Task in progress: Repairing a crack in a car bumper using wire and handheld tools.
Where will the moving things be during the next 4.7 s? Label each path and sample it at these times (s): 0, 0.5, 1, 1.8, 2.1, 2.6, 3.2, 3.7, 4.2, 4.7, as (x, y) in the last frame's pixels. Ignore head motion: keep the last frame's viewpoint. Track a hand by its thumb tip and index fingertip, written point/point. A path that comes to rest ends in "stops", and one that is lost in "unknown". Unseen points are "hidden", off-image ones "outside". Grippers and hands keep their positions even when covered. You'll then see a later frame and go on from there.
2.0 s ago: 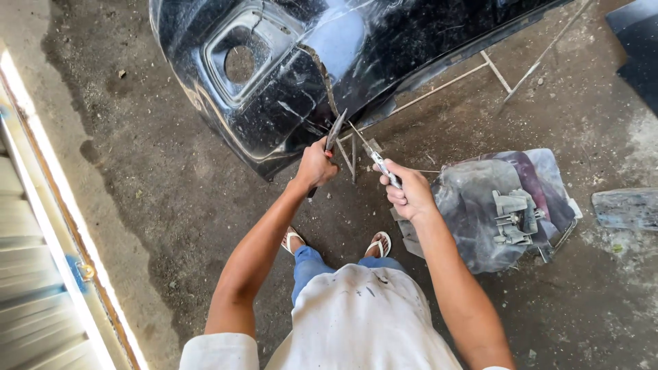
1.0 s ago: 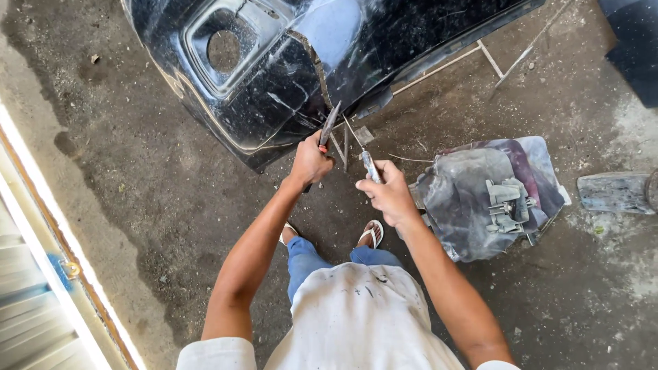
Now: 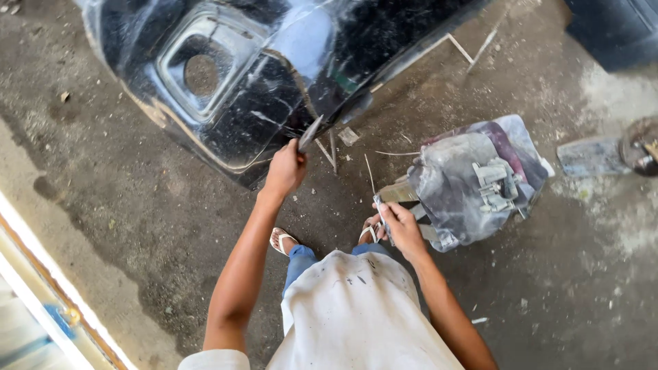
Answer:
red and black long-nose pliers: (302, 146) (407, 205) (448, 179) (444, 188) stops
screwdriver with silvery handle: (377, 199) (408, 221) (450, 187) (373, 154) (346, 126) (361, 115) (318, 111) (307, 115) (384, 119) (311, 81)
left hand: (305, 156)/(298, 152) (406, 200)/(396, 203) (329, 199)/(327, 198) (303, 120)/(297, 108) (295, 107)/(276, 90) (303, 119)/(295, 106) (313, 114)/(310, 111) (323, 130)/(329, 128) (323, 130)/(313, 112) (326, 136)/(311, 113)
right hand: (383, 207)/(373, 208) (383, 243)/(391, 213) (434, 200)/(451, 193) (373, 174)/(374, 160) (332, 145)/(347, 132) (324, 133)/(341, 123) (322, 126)/(339, 104) (320, 122)/(322, 108) (363, 126)/(360, 119) (301, 100)/(311, 74)

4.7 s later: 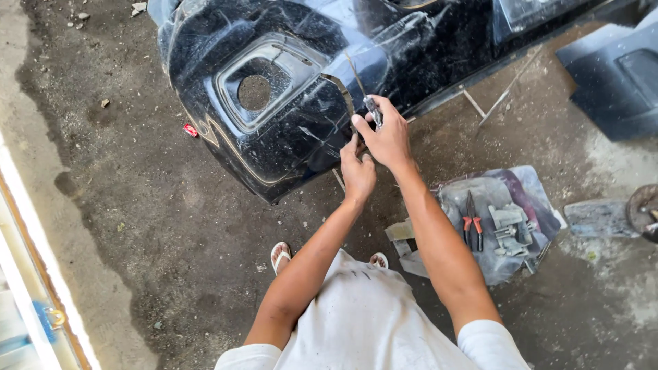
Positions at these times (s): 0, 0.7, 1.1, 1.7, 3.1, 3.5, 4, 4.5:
screwdriver with silvery handle: (369, 103) (388, 96) (347, 65) (325, 66) (450, 224) (445, 223) (443, 218) (449, 220)
left hand: (365, 155)/(354, 133) (369, 153)/(363, 132) (371, 152)/(360, 133) (366, 148)/(356, 131) (358, 125)/(314, 126) (350, 115)/(308, 135) (349, 116)/(309, 135) (349, 109)/(310, 123)
right hand: (357, 117)/(370, 97) (376, 115)/(381, 111) (349, 107)/(337, 41) (342, 101)/(336, 60) (448, 233)/(450, 225) (445, 232)/(444, 231) (443, 229)/(443, 223) (449, 228)/(448, 226)

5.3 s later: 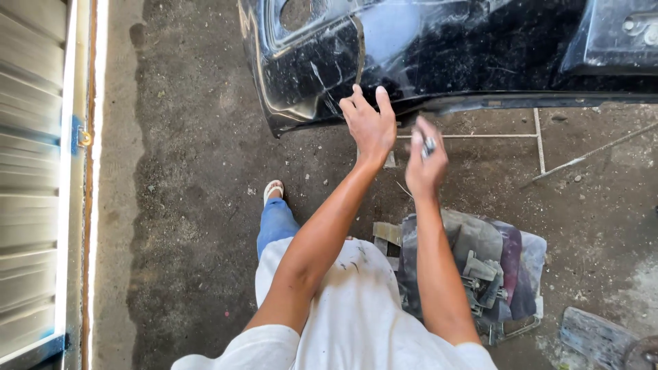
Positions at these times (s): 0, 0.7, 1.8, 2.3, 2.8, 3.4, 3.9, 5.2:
screwdriver with silvery handle: (427, 143) (423, 114) (365, 164) (364, 164) (365, 168) stops
left hand: (381, 89)/(353, 85) (364, 87)/(368, 87) (374, 90)/(369, 97) (372, 89)/(365, 96) (373, 90)/(367, 97) stops
right hand: (418, 138)/(420, 125) (418, 104)/(428, 86) (362, 180)/(373, 165) (360, 180)/(371, 165) (359, 180)/(370, 166) (360, 181)/(371, 164) (369, 179)/(370, 168) (378, 180)/(368, 176)

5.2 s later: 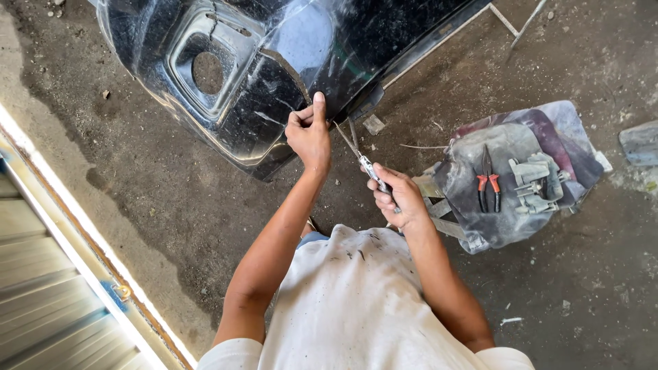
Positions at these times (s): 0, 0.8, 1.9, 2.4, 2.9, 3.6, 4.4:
right hand: (380, 167)/(368, 170) (368, 171)/(367, 158) (372, 163)/(364, 156) (366, 174)/(370, 160) (375, 160)/(370, 162) (368, 165)/(370, 154) (367, 172)/(370, 158)

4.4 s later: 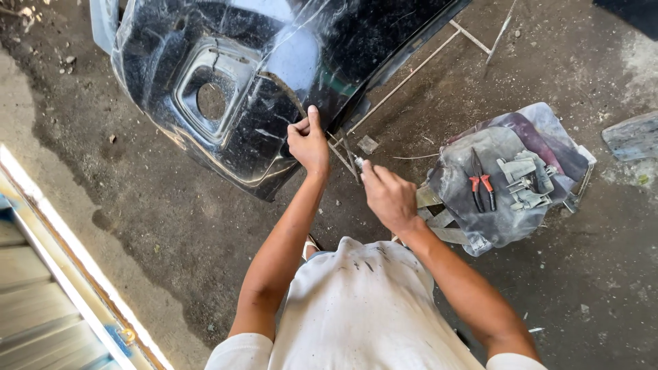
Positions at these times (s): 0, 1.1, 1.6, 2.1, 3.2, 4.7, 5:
left hand: (312, 107)/(312, 123) (320, 105)/(313, 117) (326, 104)/(315, 115) (325, 105)/(316, 118) (322, 103)/(317, 119) (303, 112)/(313, 127) (299, 114)/(315, 122)
right hand: (363, 176)/(364, 163) (364, 177)/(367, 162) (371, 175)/(373, 159) (364, 173)/(367, 158) (372, 159)/(365, 168) (373, 157)/(368, 170) (368, 173)/(373, 168)

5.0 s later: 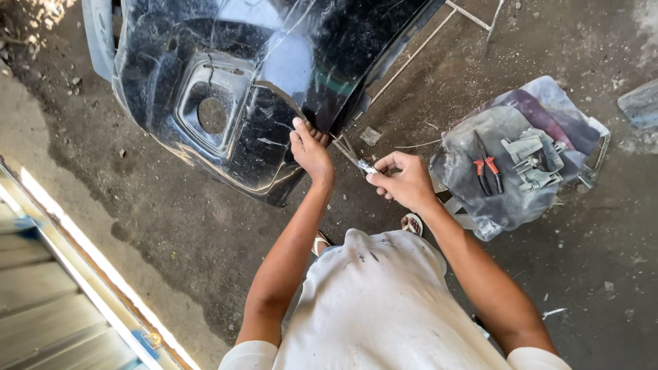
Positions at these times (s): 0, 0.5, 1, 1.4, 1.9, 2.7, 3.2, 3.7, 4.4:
left hand: (295, 122)/(312, 129) (296, 116)/(311, 135) (298, 116)/(313, 134) (298, 116)/(313, 134) (296, 122)/(312, 130) (303, 121)/(316, 133) (303, 120)/(316, 133) (312, 117)/(320, 129) (309, 118)/(316, 128)

